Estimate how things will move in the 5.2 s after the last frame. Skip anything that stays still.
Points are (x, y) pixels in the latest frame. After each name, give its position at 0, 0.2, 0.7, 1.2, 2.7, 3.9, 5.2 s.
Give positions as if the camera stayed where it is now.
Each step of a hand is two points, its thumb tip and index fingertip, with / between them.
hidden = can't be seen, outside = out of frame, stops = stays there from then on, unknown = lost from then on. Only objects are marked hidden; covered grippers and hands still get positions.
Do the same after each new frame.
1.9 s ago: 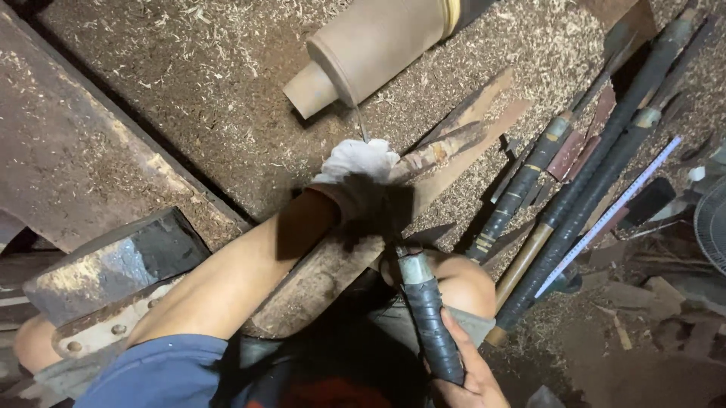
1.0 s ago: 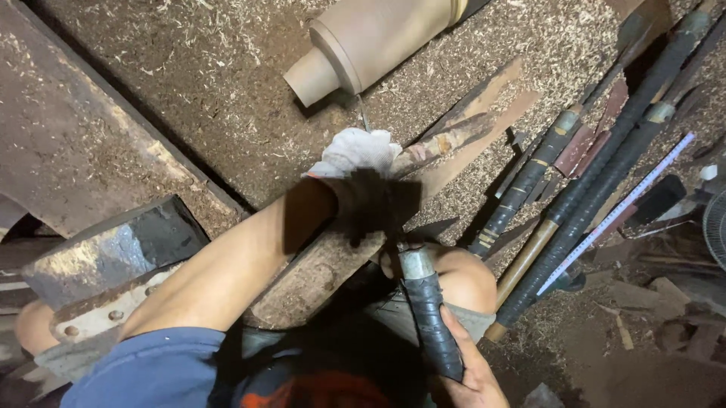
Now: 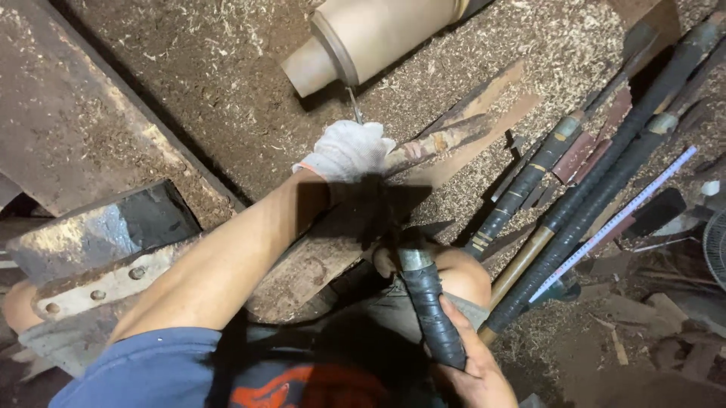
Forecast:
left hand: (405, 157)/(385, 155) (404, 154)/(385, 154) (395, 148)/(384, 147) (404, 151)/(384, 153) (381, 162)/(379, 151) (391, 156)/(383, 147) (373, 172)/(376, 150)
right hand: (433, 358)/(440, 302) (425, 356)/(436, 307) (434, 345)/(438, 303) (428, 358)/(440, 298) (427, 357)/(440, 294) (444, 295)/(430, 312) (429, 356)/(440, 286)

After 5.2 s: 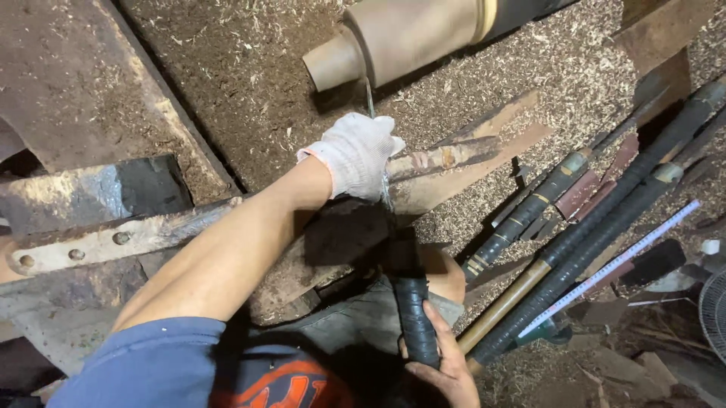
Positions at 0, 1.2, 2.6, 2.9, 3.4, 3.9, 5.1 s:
long turning chisel with black-wrapped handle: (405, 258) (447, 245) (413, 258) (407, 251) (402, 253) (407, 246) (394, 255)
left hand: (380, 178)/(387, 158) (389, 176)/(388, 154) (347, 57)/outside (371, 155)/(405, 128) (388, 146)/(395, 133) (377, 165)/(379, 149) (374, 168)/(376, 154)
right hand: (407, 373)/(428, 304) (483, 346)/(481, 275) (455, 355)/(456, 319) (434, 360)/(444, 293) (431, 376)/(441, 290) (438, 358)/(439, 278) (398, 367)/(418, 292)

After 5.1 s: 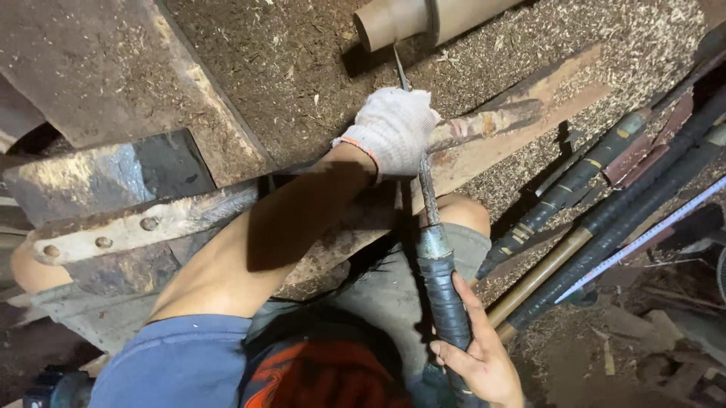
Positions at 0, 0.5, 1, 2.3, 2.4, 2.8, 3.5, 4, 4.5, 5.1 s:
long turning chisel with black-wrapped handle: (433, 240) (442, 240) (450, 237) (445, 234) (449, 232) (446, 233) (420, 244) (436, 236) (439, 235) (423, 241)
left hand: (416, 148)/(417, 133) (417, 137)/(415, 126) (411, 143)/(407, 133) (403, 152)/(403, 134) (408, 141)/(407, 127) (409, 144)/(405, 132) (417, 125)/(411, 120) (394, 148)/(393, 132) (396, 148)/(395, 132) (408, 126)/(406, 120)
right hand: (434, 351)/(455, 277) (459, 349)/(467, 277) (476, 347)/(481, 275) (466, 344)/(475, 272) (475, 342)/(480, 270) (468, 345)/(476, 273) (427, 357)/(445, 284) (461, 345)/(466, 276) (467, 343)/(471, 274) (434, 356)/(450, 284)

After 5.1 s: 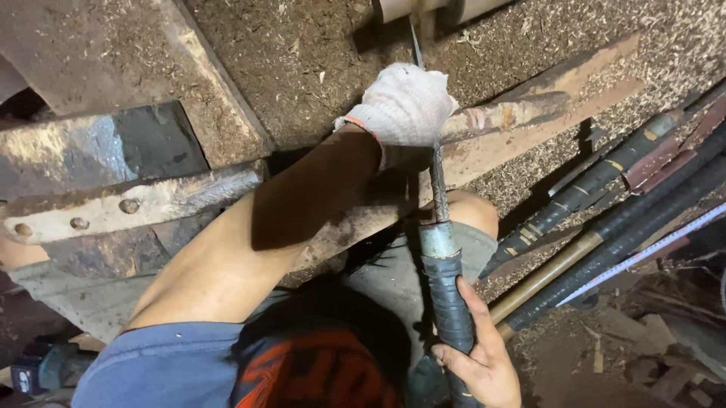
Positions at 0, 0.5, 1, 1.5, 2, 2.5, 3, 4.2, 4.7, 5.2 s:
long turning chisel with black-wrapped handle: (438, 238) (450, 236) (457, 234) (442, 240) (424, 267) (430, 249) (434, 235) (430, 236) (438, 235) (439, 235)
left hand: (434, 117)/(432, 110) (427, 121)/(424, 113) (422, 134)/(423, 116) (434, 126)/(436, 115) (378, 43)/outside (357, 59)/outside (432, 119)/(434, 111) (433, 122)/(433, 113) (430, 130)/(434, 113) (428, 131)/(429, 115)
right hand: (438, 355)/(460, 284) (461, 351)/(476, 282) (476, 349)/(487, 279) (447, 357)/(467, 287) (429, 385)/(455, 308) (427, 362)/(457, 284) (431, 357)/(460, 271) (424, 353)/(453, 279) (437, 350)/(462, 278) (440, 353)/(463, 278)

